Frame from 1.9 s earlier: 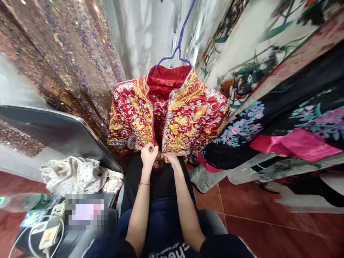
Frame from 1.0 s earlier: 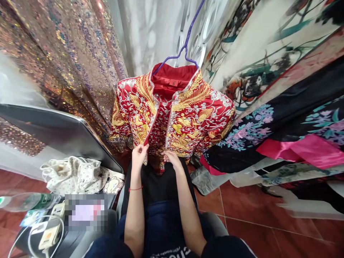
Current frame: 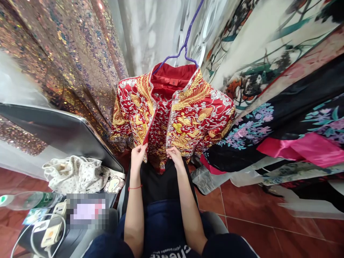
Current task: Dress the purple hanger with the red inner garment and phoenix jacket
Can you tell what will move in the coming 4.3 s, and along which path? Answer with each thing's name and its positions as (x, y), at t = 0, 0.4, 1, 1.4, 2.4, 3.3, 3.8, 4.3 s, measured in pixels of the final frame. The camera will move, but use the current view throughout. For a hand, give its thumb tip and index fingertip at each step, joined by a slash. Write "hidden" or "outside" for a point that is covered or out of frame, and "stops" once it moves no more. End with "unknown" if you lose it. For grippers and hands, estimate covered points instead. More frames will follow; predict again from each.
red and gold phoenix jacket: (177, 113) (178, 111) (176, 112) (187, 124) outside (197, 182) (182, 214) (174, 182)
red embroidered inner garment with drawstring: (159, 133) (159, 133) (159, 133) (159, 133) (162, 135) (171, 142) stops
left hand: (148, 143)/(144, 153) (155, 134)/(155, 128) (130, 80)/(127, 80) (130, 82)/(122, 86) (117, 88)/(118, 87) (175, 184)/(168, 191) (163, 223)/(165, 227) (165, 141)/(164, 135)
right hand: (165, 148)/(169, 151) (185, 121)/(184, 130) (187, 85)/(190, 85) (201, 90)/(199, 99) unknown

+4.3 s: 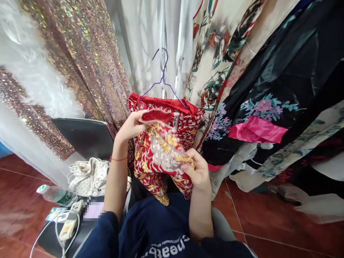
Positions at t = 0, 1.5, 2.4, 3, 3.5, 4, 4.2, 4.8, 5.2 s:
red and gold phoenix jacket: (162, 152) (85, 114) (86, 131) stops
red embroidered inner garment with drawstring: (180, 116) (180, 116) (170, 126) (171, 130) (172, 131) (166, 129) (174, 120) (176, 126) (178, 123)
left hand: (153, 122)/(154, 122) (63, 101)/(62, 96) (123, 121)/(127, 118) (132, 115)/(136, 119) (136, 113)/(134, 117) (140, 114)/(135, 108) (140, 111)/(137, 108) (139, 111)/(139, 112) (140, 111)/(140, 112)
right hand: (179, 162)/(179, 162) (99, 118)/(90, 119) (132, 102)/(132, 95) (145, 113)/(140, 109) (152, 112)/(142, 108) (152, 114)/(150, 109) (152, 119)/(152, 120) (147, 118)/(147, 119) (151, 118)/(151, 126)

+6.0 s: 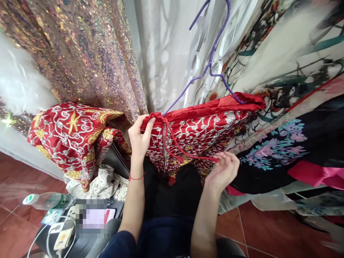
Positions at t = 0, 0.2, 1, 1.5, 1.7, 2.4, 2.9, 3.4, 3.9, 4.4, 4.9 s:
left hand: (153, 119)/(153, 118) (153, 120)/(154, 119) (154, 129)/(158, 125) (153, 131)/(158, 126) (152, 132)/(157, 125) (154, 141)/(155, 124) (152, 143)/(157, 125) (147, 144)/(155, 125) (146, 143)/(154, 125) (148, 141)/(153, 125) (158, 126)/(155, 124)
right hand: (226, 156)/(224, 155) (176, 149)/(173, 139) (169, 151)/(164, 152) (162, 145)/(167, 149) (158, 155)/(165, 145) (181, 154)/(185, 147) (193, 155)/(196, 146) (180, 160)/(191, 156) (230, 170)/(218, 150) (229, 162)/(233, 154) (162, 131)/(167, 134)

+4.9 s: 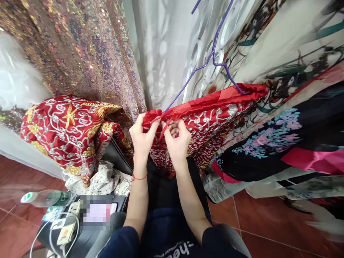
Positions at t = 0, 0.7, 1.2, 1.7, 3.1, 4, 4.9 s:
red embroidered inner garment with drawstring: (199, 125) (201, 126) (204, 122) (205, 123) (204, 122) (199, 126) (188, 124)
purple wire hanger: (213, 55) (213, 55) (213, 55) (213, 55) (213, 55) (213, 55) (204, 60)
left hand: (159, 119)/(155, 117) (155, 117)/(156, 116) (159, 119)/(159, 120) (168, 124)/(165, 114) (164, 107)/(164, 108) (165, 109)/(165, 108) (151, 105)/(158, 105)
right hand: (163, 124)/(168, 127) (165, 125)/(164, 129) (170, 133)/(169, 132) (160, 129)/(161, 129) (161, 114)/(160, 123) (164, 151)/(166, 157) (221, 92)/(226, 99)

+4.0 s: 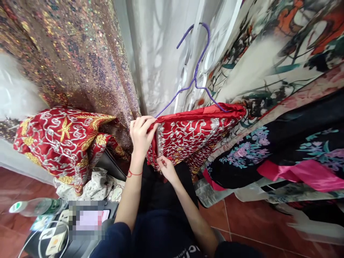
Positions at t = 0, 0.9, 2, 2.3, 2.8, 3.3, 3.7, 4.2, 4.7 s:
red embroidered inner garment with drawstring: (188, 138) (178, 136) (166, 136) (164, 136) (166, 138) (169, 147) (171, 152) (171, 148) (169, 157)
purple wire hanger: (195, 80) (191, 82) (186, 79) (188, 82) (188, 82) (179, 77) (181, 82) stops
left hand: (157, 123)/(157, 122) (145, 119)/(151, 119) (134, 111)/(139, 115) (128, 108)/(132, 99) (119, 112)/(122, 112) (141, 128)/(143, 131) (169, 140)/(169, 140) (163, 143)/(162, 143) (164, 151)/(163, 154)
right hand: (157, 159)/(158, 165) (208, 107)/(213, 112) (200, 108)/(200, 113) (202, 111)/(202, 116) (206, 111)/(206, 117) (193, 122)/(198, 127) (220, 119)/(208, 126) (211, 128)/(201, 136) (199, 160)/(202, 150)

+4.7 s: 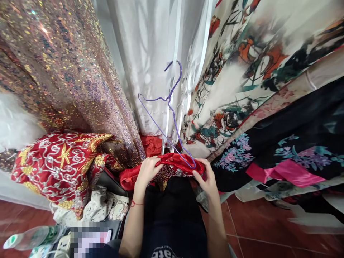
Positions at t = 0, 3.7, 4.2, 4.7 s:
red embroidered inner garment with drawstring: (167, 169) (7, 212) (58, 193) (103, 177)
right hand: (194, 170)/(196, 160) (48, 176)/(35, 174) unknown

